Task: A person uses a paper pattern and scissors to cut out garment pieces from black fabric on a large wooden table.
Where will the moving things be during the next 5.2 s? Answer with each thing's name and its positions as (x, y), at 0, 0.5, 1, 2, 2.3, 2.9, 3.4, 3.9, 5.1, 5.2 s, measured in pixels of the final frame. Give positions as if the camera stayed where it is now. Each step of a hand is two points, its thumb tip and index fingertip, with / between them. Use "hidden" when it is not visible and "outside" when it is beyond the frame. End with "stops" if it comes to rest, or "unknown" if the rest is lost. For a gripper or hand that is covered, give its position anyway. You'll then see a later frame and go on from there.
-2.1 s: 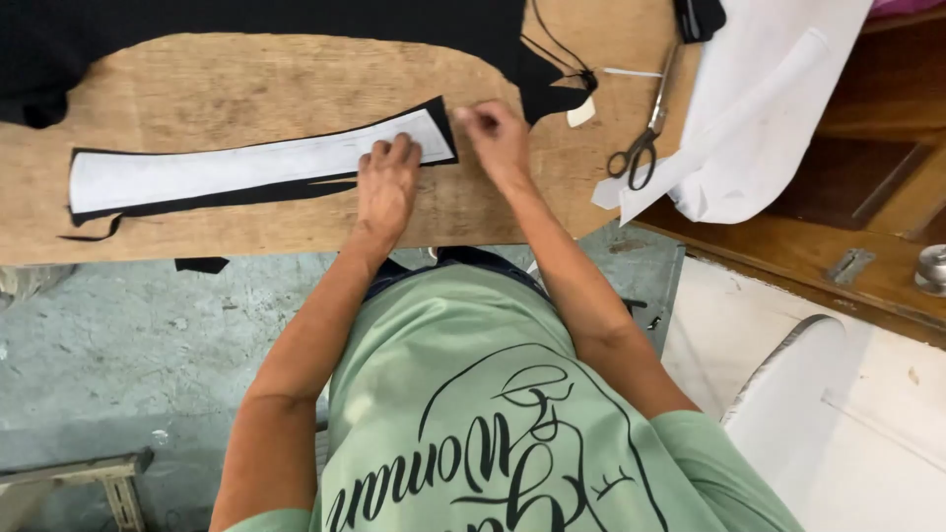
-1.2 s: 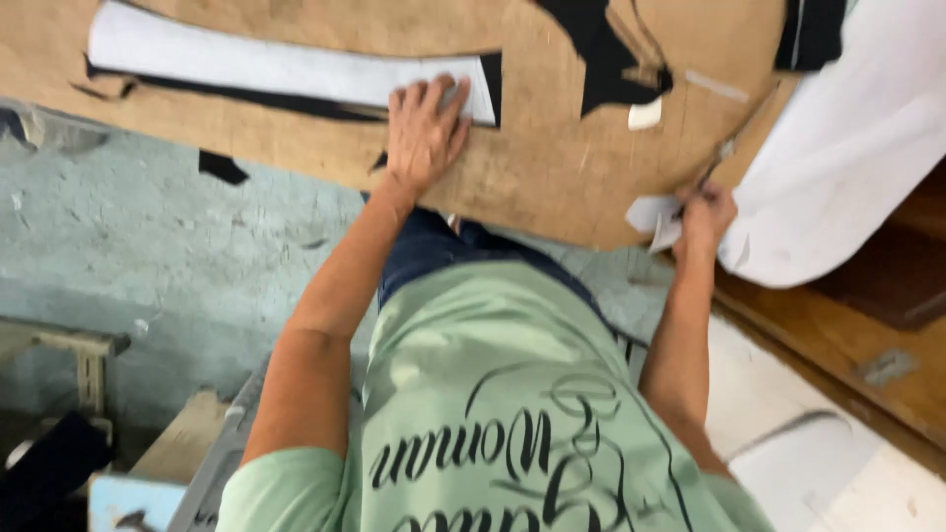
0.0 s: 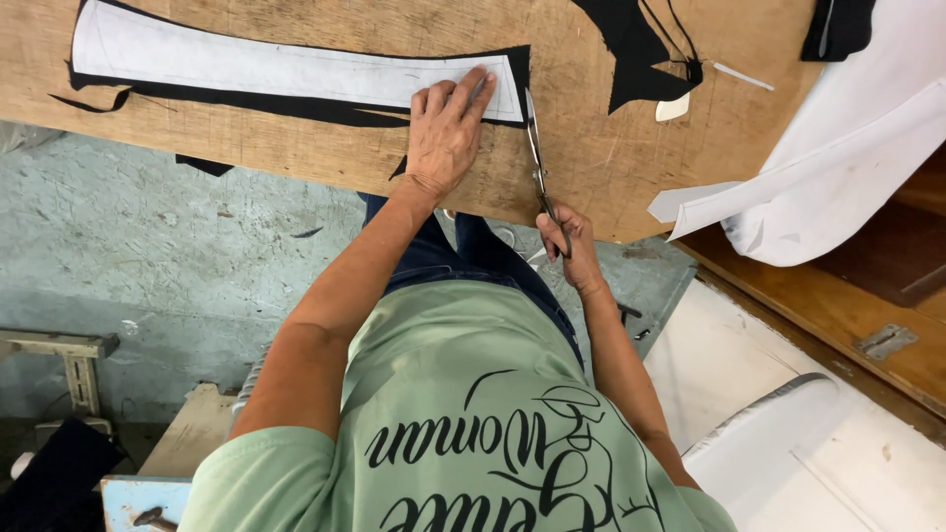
metal tailor scissors: (540, 177) (538, 174) (533, 154) (559, 118) (500, 130) (399, 144) (402, 132) (390, 127) (244, 165) (222, 158)
thin black fabric offcut strip: (288, 108) (288, 108) (288, 108) (288, 108) (288, 108) (277, 115) (243, 138) (156, 182) hidden hidden
left hand: (471, 110)/(492, 75) (474, 107)/(492, 73) (471, 104)/(489, 70) (473, 113)/(488, 77) (395, 117)/(379, 96) (355, 129)/(330, 125) (284, 180)/(277, 186) (220, 247)/(218, 253) (97, 121)/(65, 96) (114, 119)/(79, 89)
right hand: (537, 217)/(552, 241) (527, 217)/(564, 236) (521, 194)/(562, 215) (566, 150)/(574, 185) (529, 158)/(554, 171) (446, 159)/(479, 163) (444, 151)/(478, 155) (445, 151)/(480, 153) (312, 151)/(356, 163) (291, 139)/(336, 157)

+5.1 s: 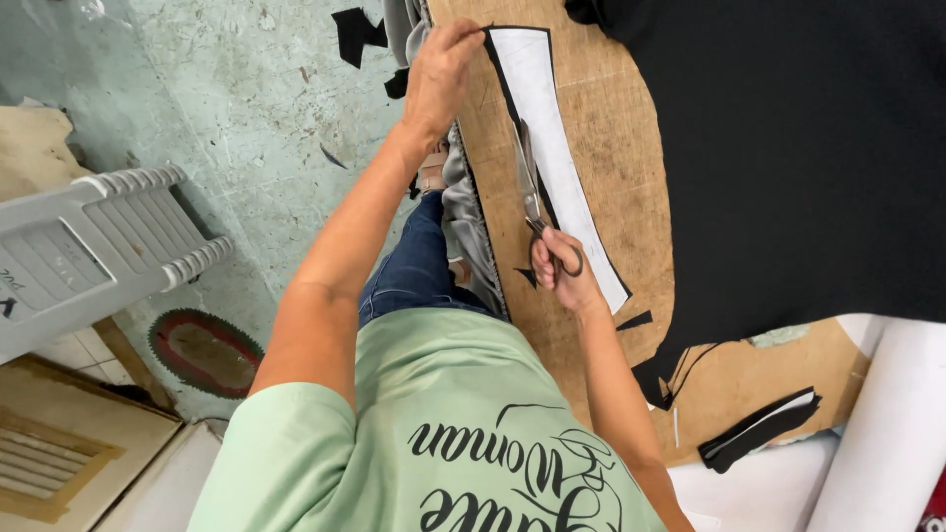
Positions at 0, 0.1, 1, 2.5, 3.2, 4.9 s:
metal tailor scissors: (532, 204) (525, 185) (518, 108) (568, 248) (627, 392) hidden
left hand: (464, 50)/(479, 30) (465, 56)/(483, 33) (464, 41)/(477, 25) (529, 38)/outside (538, 38)/outside (689, 123)/(698, 109)
right hand: (543, 228)/(548, 259) (539, 207)/(541, 241) (519, 149)/(543, 171) (544, 284)/(584, 301) (588, 398)/(600, 405) (794, 324)/(801, 334)

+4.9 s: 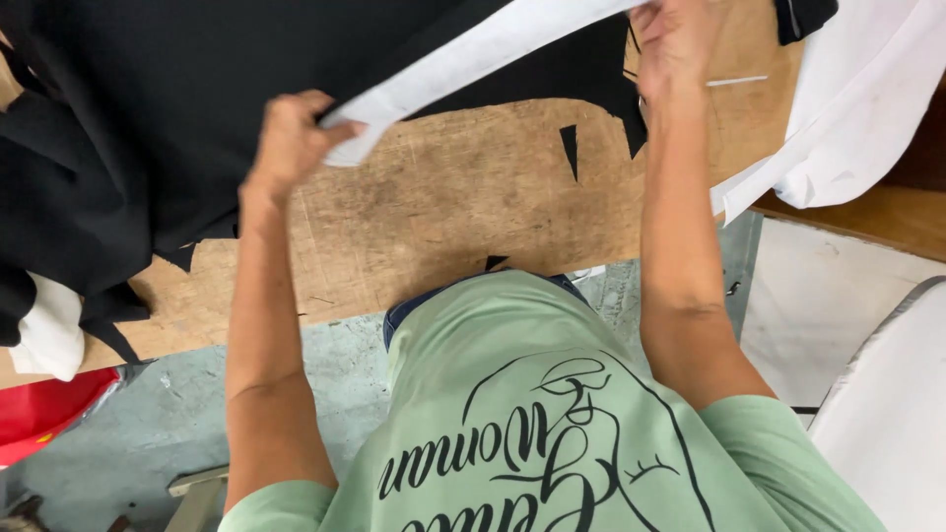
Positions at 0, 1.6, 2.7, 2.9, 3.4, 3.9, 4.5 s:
metal tailor scissors: hidden (659, 160) (659, 160) (659, 160) (671, 145) (728, 126) (730, 133)
large black fabric sheet: (222, 74) (222, 74) (222, 74) (222, 74) (222, 74) (222, 74) (254, 141)

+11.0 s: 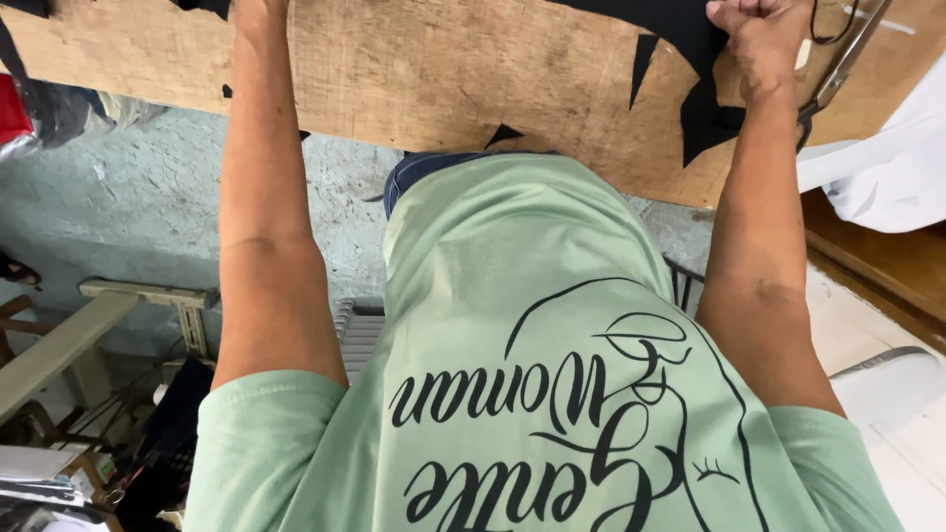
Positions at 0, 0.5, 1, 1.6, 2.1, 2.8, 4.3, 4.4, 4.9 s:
metal tailor scissors: (832, 84) (832, 84) (832, 84) (832, 84) (846, 64) (809, 62) (765, 47) (763, 46) (774, 45)
large black fabric sheet: (636, 12) outside stops
right hand: outside/(751, 19) outside (691, 3)/outside (791, 130)/(810, 115) (792, 125)/(803, 115) (839, 95)/(867, 95) (786, 89)/(824, 79) (786, 86)/(823, 77) (803, 82)/(831, 76)

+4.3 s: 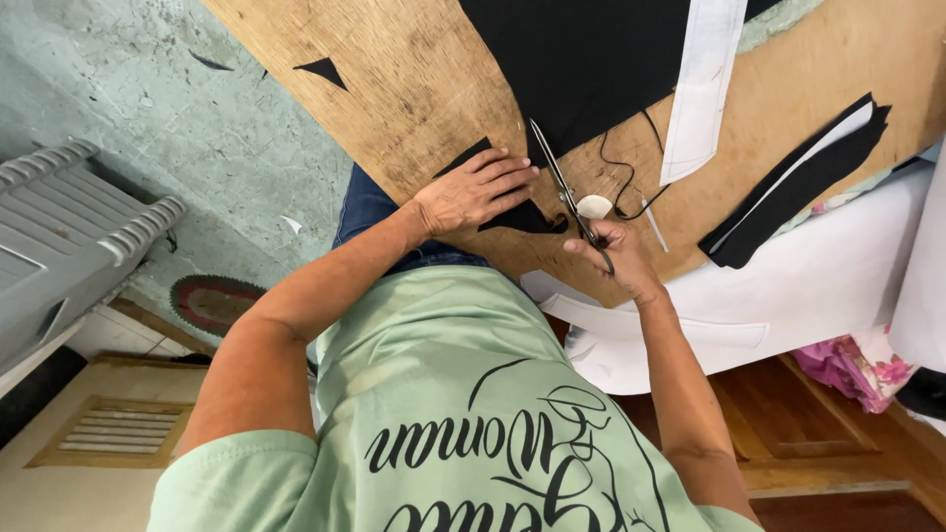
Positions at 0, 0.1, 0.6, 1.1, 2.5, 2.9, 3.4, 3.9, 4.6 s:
metal tailor scissors: (568, 197) (567, 194) (573, 200) (560, 177) (542, 129) (534, 121) (518, 100) (511, 79) (492, 55)
right hand: (566, 243)/(591, 254) (567, 240)/(591, 252) (578, 245)/(596, 255) (567, 222)/(585, 237) (548, 181)/(575, 195) (544, 172)/(573, 187) (531, 150)/(559, 171) (526, 137)/(555, 157) (511, 110)/(546, 130)

